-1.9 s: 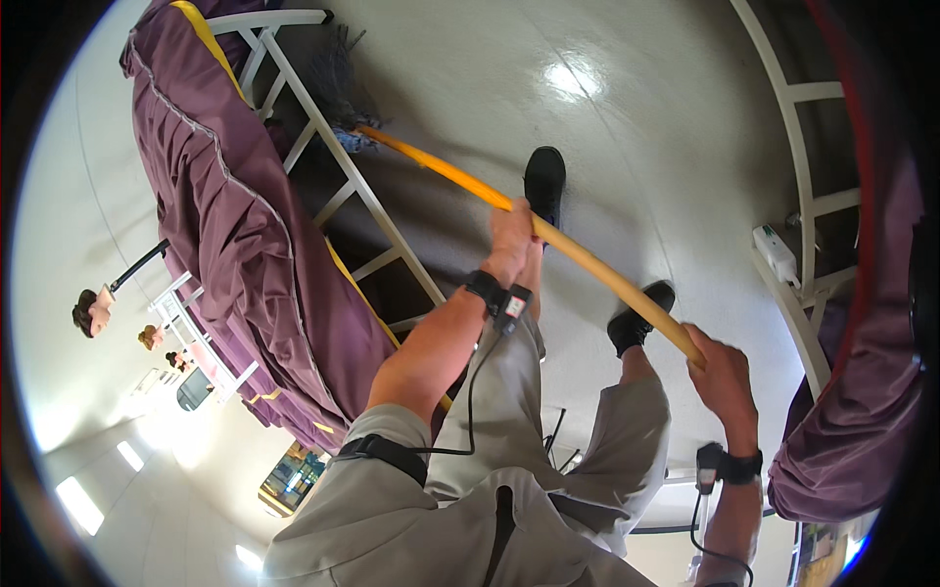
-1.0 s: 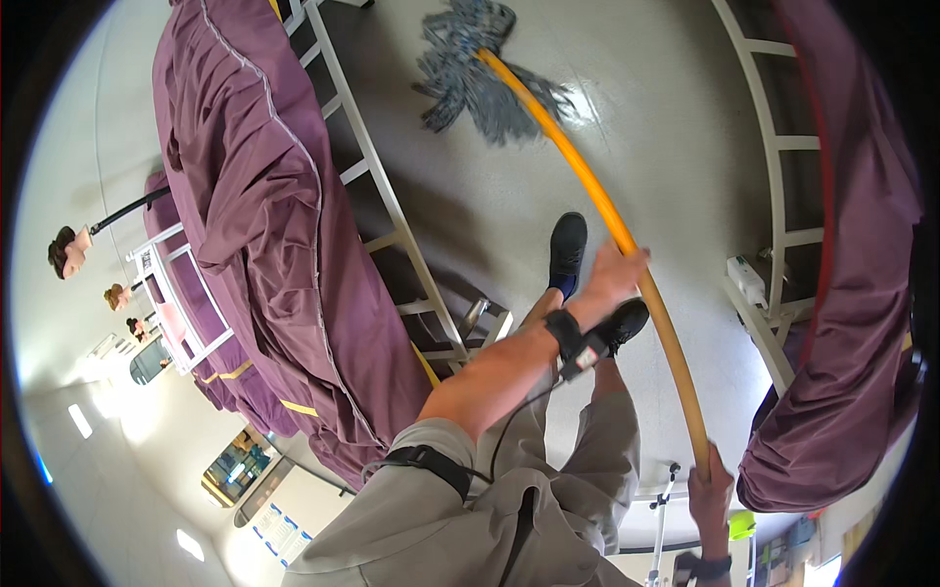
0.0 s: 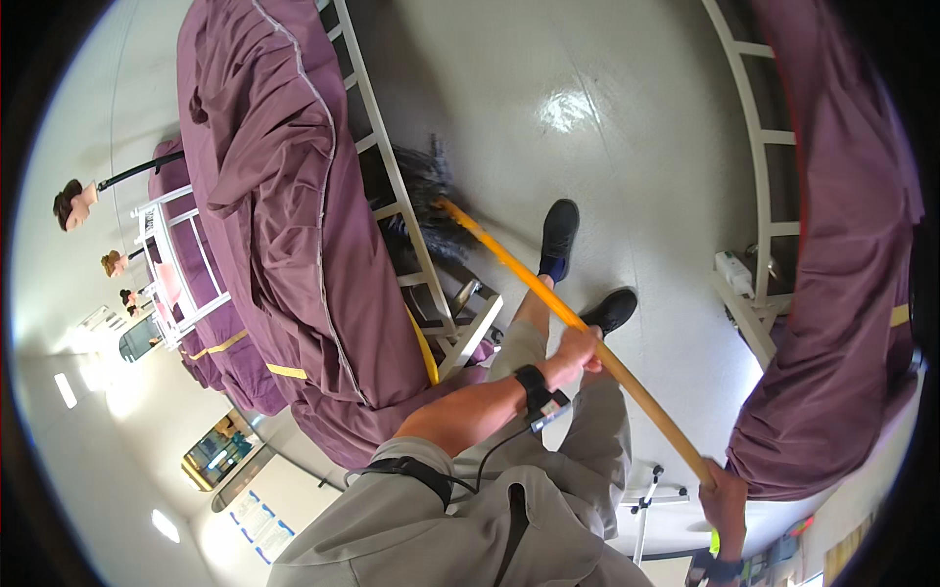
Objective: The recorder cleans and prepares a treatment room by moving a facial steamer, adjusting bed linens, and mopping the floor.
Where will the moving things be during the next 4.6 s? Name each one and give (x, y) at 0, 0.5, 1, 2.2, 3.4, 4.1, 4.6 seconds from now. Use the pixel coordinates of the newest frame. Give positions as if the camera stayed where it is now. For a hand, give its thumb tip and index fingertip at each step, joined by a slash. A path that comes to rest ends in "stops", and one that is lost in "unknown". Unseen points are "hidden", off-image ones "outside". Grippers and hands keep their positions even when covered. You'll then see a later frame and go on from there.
string mop with orange handle: (521, 273) (638, 235) (503, 191) (623, 367) (584, 313) (650, 384) (588, 295)
left hand: (597, 329)/(596, 341) (686, 349)/(671, 368) (569, 233)/(568, 249) (673, 392)/(669, 399) (641, 371)/(633, 374) (678, 473)/(668, 479) (625, 307)/(620, 318)
right hand: (708, 483)/(705, 463) (669, 566)/(684, 542) (648, 474)/(653, 436) (717, 557)/(727, 534) (677, 534)/(685, 513) outside (624, 519)/(630, 499)

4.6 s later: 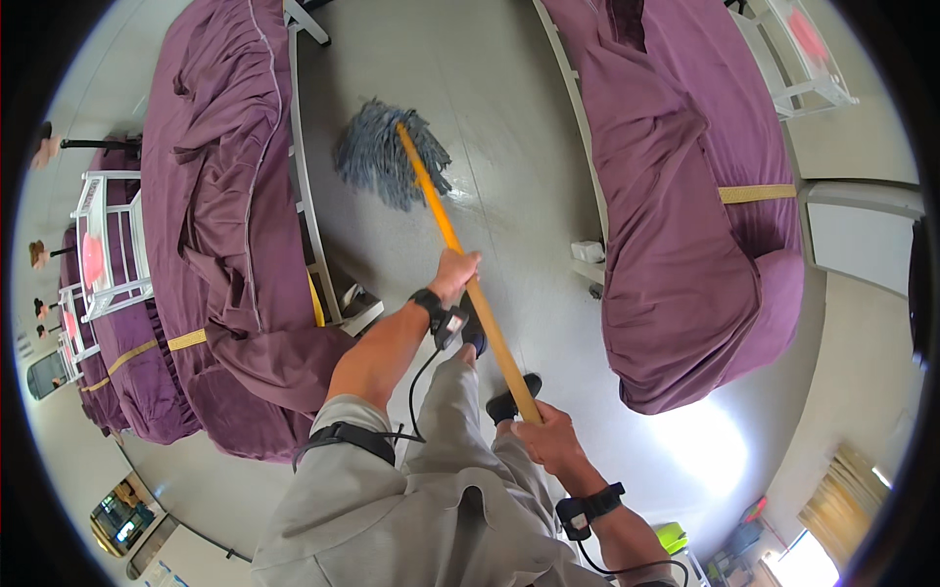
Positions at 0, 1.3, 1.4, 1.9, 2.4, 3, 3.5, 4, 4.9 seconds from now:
string mop with orange handle: (444, 225) (528, 379) (513, 373) (465, 289) (549, 288) (570, 328) (544, 348) (588, 417) (497, 404)
left hand: (481, 257)/(478, 267) (557, 429)/(548, 436) (543, 412)/(536, 421) (503, 310)/(499, 324) (576, 332)/(559, 328) (594, 382)/(581, 392) (578, 378)/(572, 388) (639, 443)/(636, 451) (531, 395)/(530, 402)
right hand: (519, 430)/(520, 413) (577, 563)/(575, 548) (573, 550)/(571, 537) (538, 463)/(539, 449) (547, 501)/(548, 478) (573, 556)/(565, 546) (626, 545)/(623, 534) (702, 554)/(702, 541) (591, 521)/(583, 500)

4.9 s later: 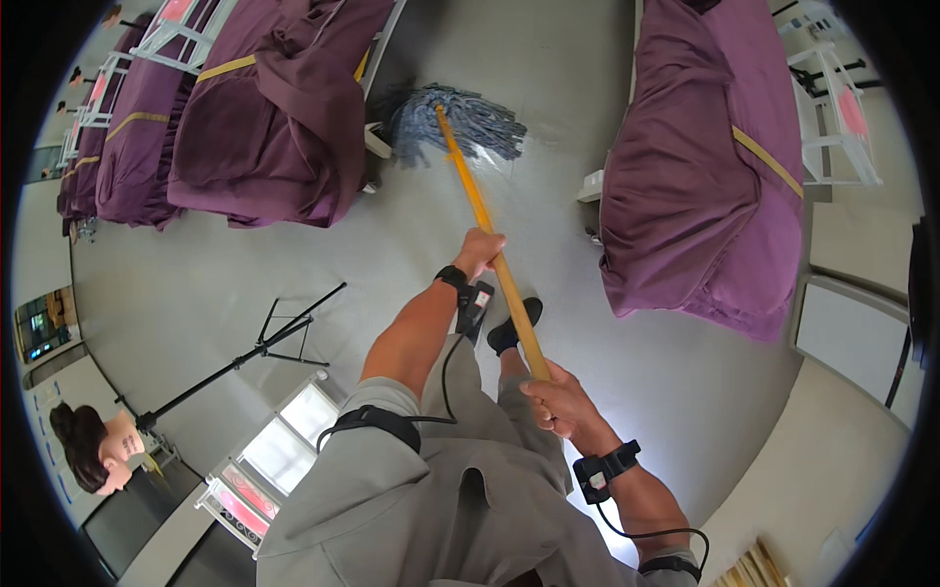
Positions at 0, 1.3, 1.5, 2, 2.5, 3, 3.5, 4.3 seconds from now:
string mop with orange handle: (476, 201) (556, 412) (555, 415) (479, 344) (514, 366) (580, 425) (627, 547) (630, 559)
left hand: (505, 241)/(500, 250) (575, 474)/(565, 481) (578, 470)/(571, 475) (516, 367)/(509, 378) (539, 406)/(533, 414) (571, 460)/(555, 466) (549, 397)/(535, 396) (506, 379)/(492, 373)
right hand: (529, 392)/(525, 367) outside/(573, 580) outside/(582, 578) (553, 527)/(556, 509) (557, 559)/(564, 538) outside/(569, 573) (621, 568)/(636, 560) (653, 561)/(662, 561)

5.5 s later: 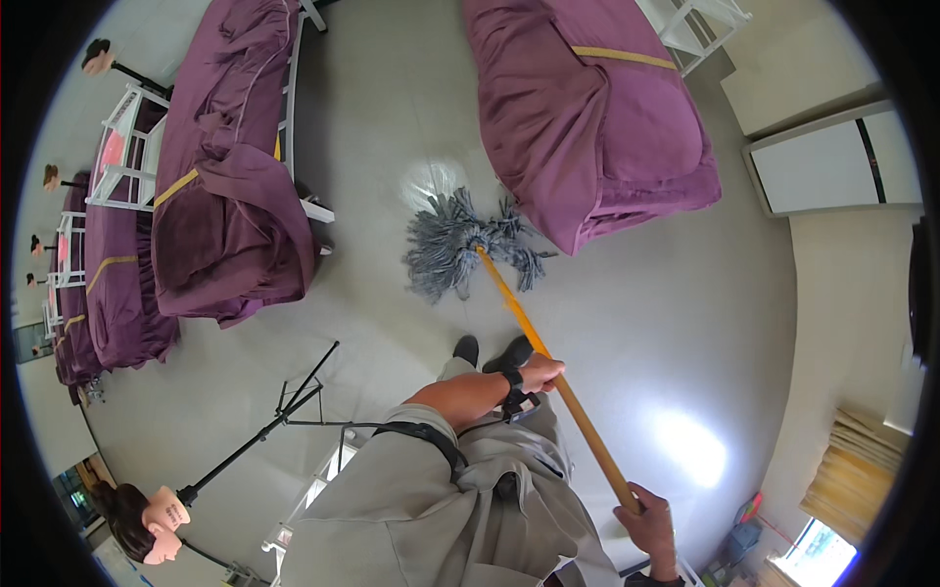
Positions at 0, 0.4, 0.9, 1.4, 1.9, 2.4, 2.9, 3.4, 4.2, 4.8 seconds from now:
string mop with orange handle: (521, 317) (490, 251) (437, 174) (439, 122) (455, 167) (445, 273) (509, 406) (573, 475) (674, 432) (740, 432)
left hand: (563, 368)/(557, 373) (532, 300)/(527, 307) (477, 225)/(471, 234) (467, 166)/(461, 173) (464, 229)/(453, 233) (453, 340)/(443, 350) (486, 455)/(473, 458) (516, 460)/(504, 456) (496, 273)/(486, 275) (624, 247)/(612, 250)
right hand: (619, 511)/(630, 489) (584, 418)/(587, 396) (486, 338)/(489, 329) (423, 231)/(423, 231) (416, 328)/(413, 319) (426, 490)/(425, 482) (407, 572)/(411, 571) (478, 526)/(478, 528) (614, 483)/(611, 486) (754, 529)/(748, 527)

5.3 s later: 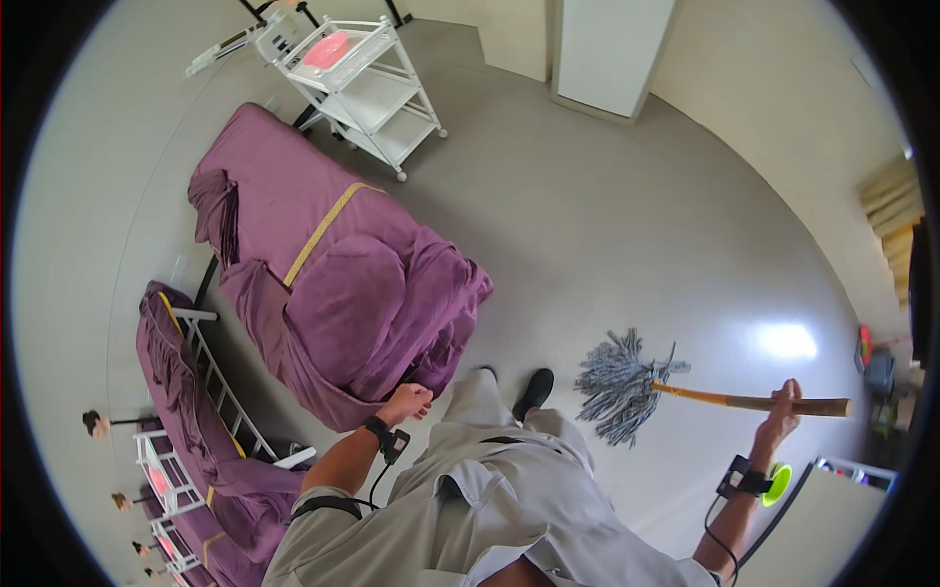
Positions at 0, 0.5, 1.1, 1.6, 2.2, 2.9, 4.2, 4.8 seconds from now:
string mop with orange handle: (712, 398) (715, 278) (675, 39) (664, 32) (663, 41) (639, 103) stops
purple bed cover with gold stripe: (316, 264) (316, 264) (316, 264) (316, 264) (316, 264) (316, 264) (316, 264) (277, 276)
left hand: (432, 392)/(431, 397) (452, 360)/(455, 368) (454, 283)/(459, 291) (464, 295)/(474, 300) (469, 285)/(475, 309) (514, 265)/(519, 276) (498, 498)/(505, 491) (456, 530)/(461, 532)
right hand: (790, 384)/(790, 380) (772, 237)/(774, 232) (707, 50)/(706, 49) (683, 25)/(684, 28) (683, 27)/(690, 34) (679, 126)/(671, 120) (335, 338)/(338, 335) (295, 337)/(301, 330)

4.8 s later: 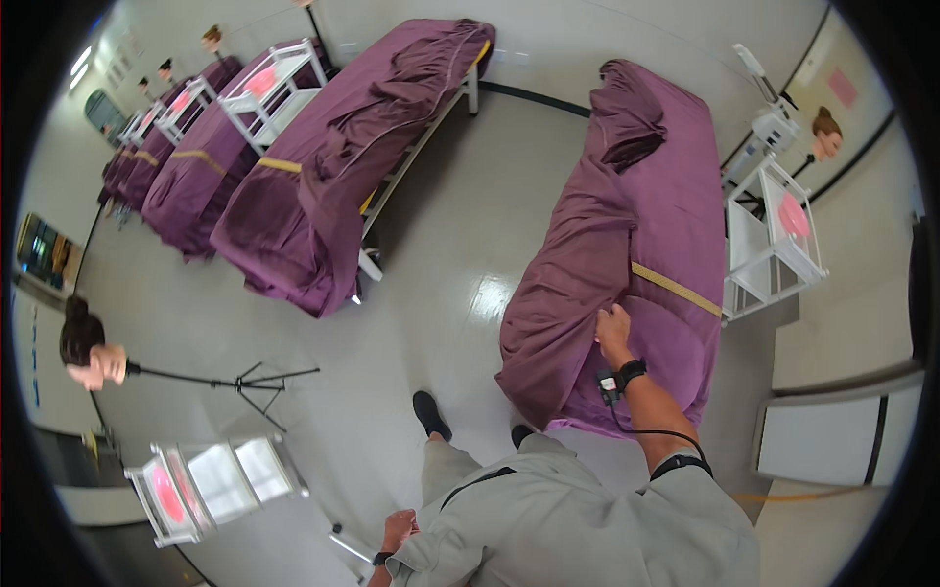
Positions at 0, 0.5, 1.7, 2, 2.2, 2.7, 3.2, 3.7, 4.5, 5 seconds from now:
purple bed cover with gold stripe: (624, 242) (604, 245) (628, 191) (632, 175) (629, 164) (619, 135) (628, 130) (635, 141) (622, 125) (622, 125)
left hand: (414, 515)/(412, 518) (313, 451)/(319, 454) (370, 231)/(370, 238) (378, 181)/(377, 188) (378, 164)/(377, 173) (380, 177)/(378, 185) (382, 164)/(379, 170) (389, 162)/(387, 171) (414, 143)/(409, 149) (391, 101)/(381, 101)
right hand: (598, 307)/(603, 308) (432, 333)/(435, 333) (594, 196)/(593, 205) (617, 172)/(635, 187) (613, 161)/(632, 172) (555, 150)/(556, 153) (589, 127)/(596, 135) (634, 132)/(643, 138) (545, 154)/(547, 157) (555, 137)/(554, 143)

